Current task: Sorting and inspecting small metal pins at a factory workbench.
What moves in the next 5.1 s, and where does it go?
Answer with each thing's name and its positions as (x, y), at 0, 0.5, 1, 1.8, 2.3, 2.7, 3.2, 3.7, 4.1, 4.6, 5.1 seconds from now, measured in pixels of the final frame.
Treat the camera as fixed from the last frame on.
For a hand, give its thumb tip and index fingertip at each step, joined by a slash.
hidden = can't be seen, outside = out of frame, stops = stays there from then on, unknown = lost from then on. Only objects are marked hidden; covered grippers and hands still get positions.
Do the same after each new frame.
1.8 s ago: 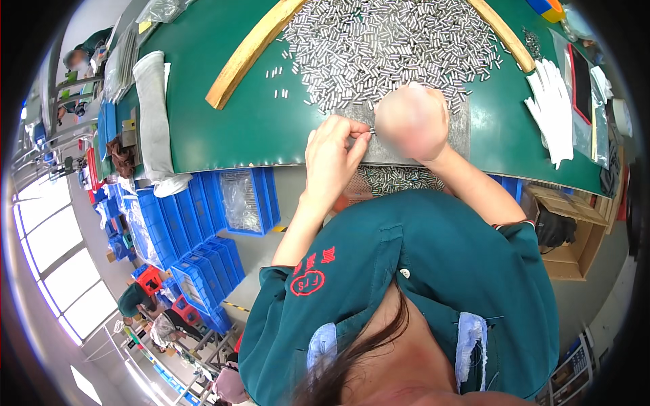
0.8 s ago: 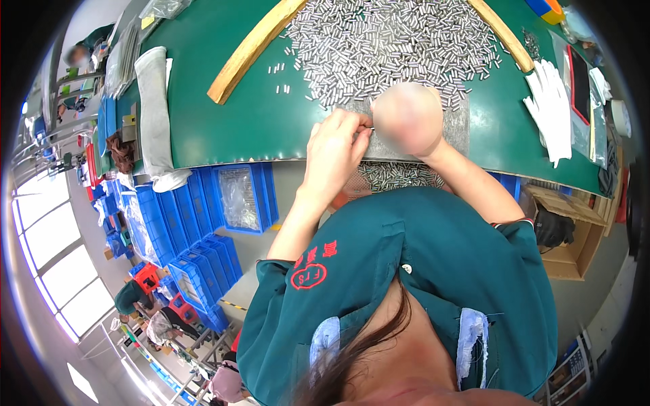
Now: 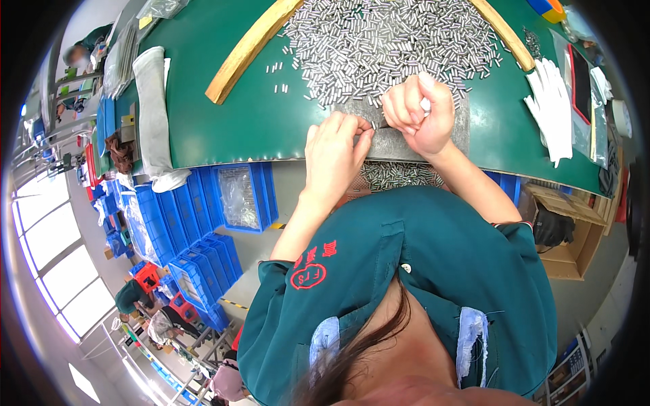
left hand: (370, 136)/(364, 131) (370, 127)/(365, 122) (368, 135)/(365, 127) (369, 133)/(364, 127) (352, 113)/(351, 104) (365, 127)/(362, 121) (366, 130)/(362, 124) (366, 130)/(364, 123) (363, 137)/(365, 131) (371, 132)/(362, 120) (360, 125)/(355, 117)
right hand: (424, 72)/(422, 118) (427, 72)/(423, 117) (420, 73)/(419, 117) (406, 97)/(410, 135) (425, 68)/(420, 110) (425, 71)/(420, 114) (409, 97)/(408, 136) (421, 86)/(415, 129) (428, 75)/(421, 118) unknown

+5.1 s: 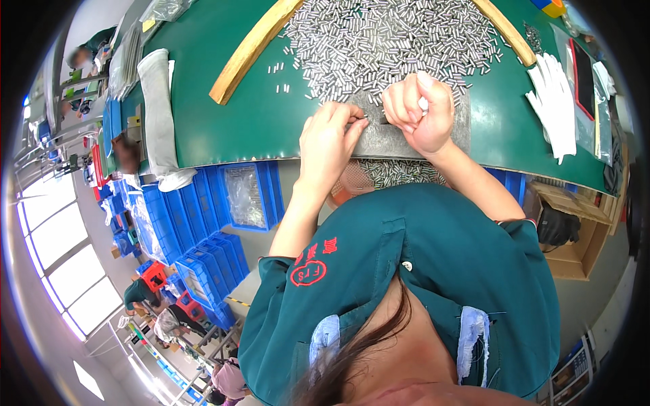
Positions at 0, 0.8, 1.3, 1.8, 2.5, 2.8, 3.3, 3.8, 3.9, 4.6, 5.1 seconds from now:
left hand: (362, 124)/(357, 116) (367, 130)/(365, 125) (361, 126)/(354, 120) (368, 126)/(366, 120) (369, 126)/(367, 119) (368, 131)/(371, 124) (368, 129)/(364, 124) (368, 131)/(364, 126) (369, 131)/(364, 126) (370, 134)/(366, 129) (364, 106)/(365, 97)

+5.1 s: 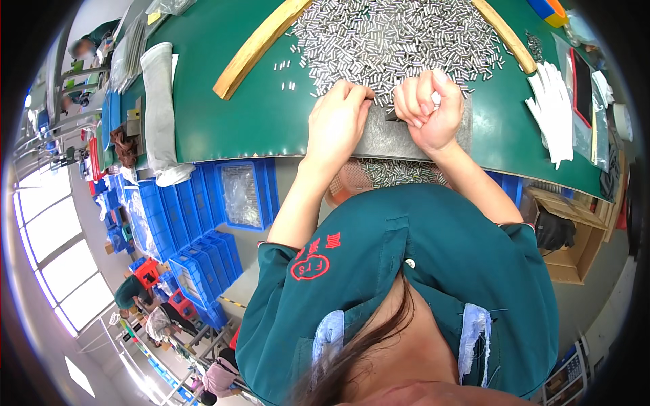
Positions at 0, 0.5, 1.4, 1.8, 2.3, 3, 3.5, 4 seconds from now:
dark pointed deburring tool with white handle: (392, 118) (393, 117) (392, 119) (391, 120) (387, 122) (395, 123) (410, 123) (425, 124)
left hand: (368, 106)/(369, 98) (376, 116)/(374, 108) (373, 129)/(378, 123) (373, 128)/(371, 121) (374, 129)/(371, 124) (372, 125)/(368, 119) (373, 128)/(369, 122) (378, 149)/(378, 142)

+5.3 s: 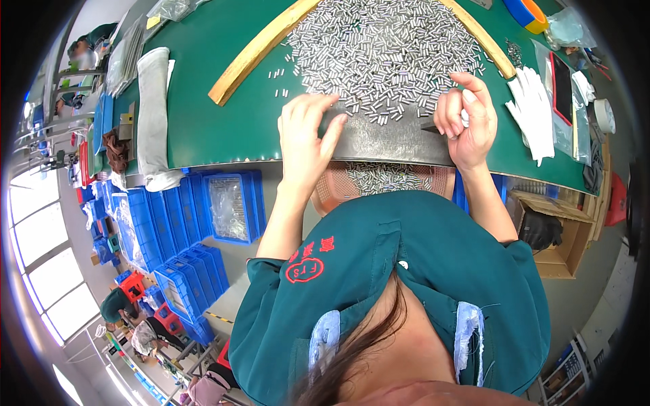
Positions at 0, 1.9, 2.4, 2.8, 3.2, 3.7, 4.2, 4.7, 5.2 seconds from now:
dark pointed deburring tool with white handle: (432, 129) (391, 126) (389, 124) (390, 125) (390, 126) (391, 126) (402, 123) (400, 122) (396, 122)
left hand: (344, 120)/(338, 99) (369, 140)/(367, 133) (369, 141)/(366, 136) (370, 140)/(365, 138) (369, 140)/(366, 137) (370, 139)/(367, 137) (372, 134)/(374, 125) (379, 132)/(378, 127) (378, 134)/(375, 129)
right hand: (472, 92)/(445, 71) (430, 76)/(427, 123) (427, 74)/(425, 122) (412, 88)/(411, 130) (434, 75)/(432, 119) (436, 74)/(433, 116) (451, 76)/(445, 118) (450, 79)/(442, 120) (425, 90)/(418, 135)

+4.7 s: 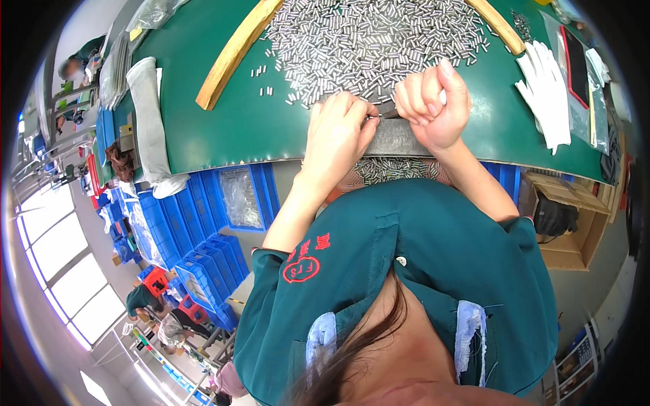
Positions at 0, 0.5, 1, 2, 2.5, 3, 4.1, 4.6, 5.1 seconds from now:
left hand: (374, 123)/(372, 117) (373, 124)/(370, 120) (374, 124)/(377, 116) (375, 129)/(373, 123) (373, 153)/(368, 145) (374, 115)/(370, 107) (374, 121)/(370, 116) (373, 128)/(373, 122) (373, 129)/(369, 124)
right hand: (446, 61)/(440, 110) (414, 79)/(412, 130) (445, 56)/(440, 106) (438, 65)/(433, 116) (437, 55)/(436, 105) (442, 55)/(440, 106) (444, 50)/(439, 97) (443, 54)/(440, 103) (439, 57)/(438, 109)

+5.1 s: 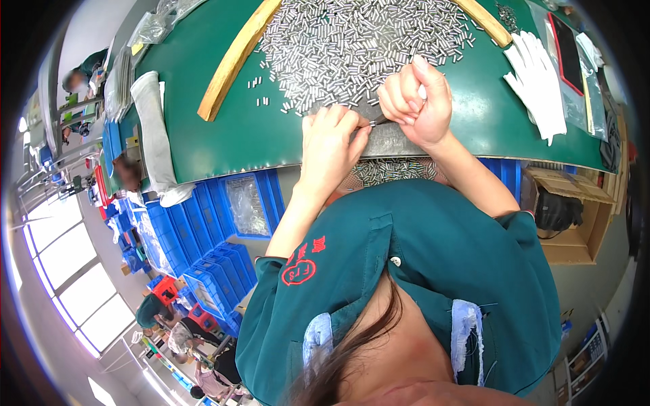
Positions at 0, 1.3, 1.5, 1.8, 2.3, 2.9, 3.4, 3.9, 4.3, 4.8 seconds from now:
left hand: (366, 132)/(362, 128) (362, 119)/(359, 113) (366, 128)/(362, 123) (367, 128)/(362, 124) (369, 128)/(363, 125) (368, 129)/(369, 121) (367, 129)/(361, 125) (368, 131)/(362, 128) (352, 131)/(346, 124) (367, 127)/(362, 123)

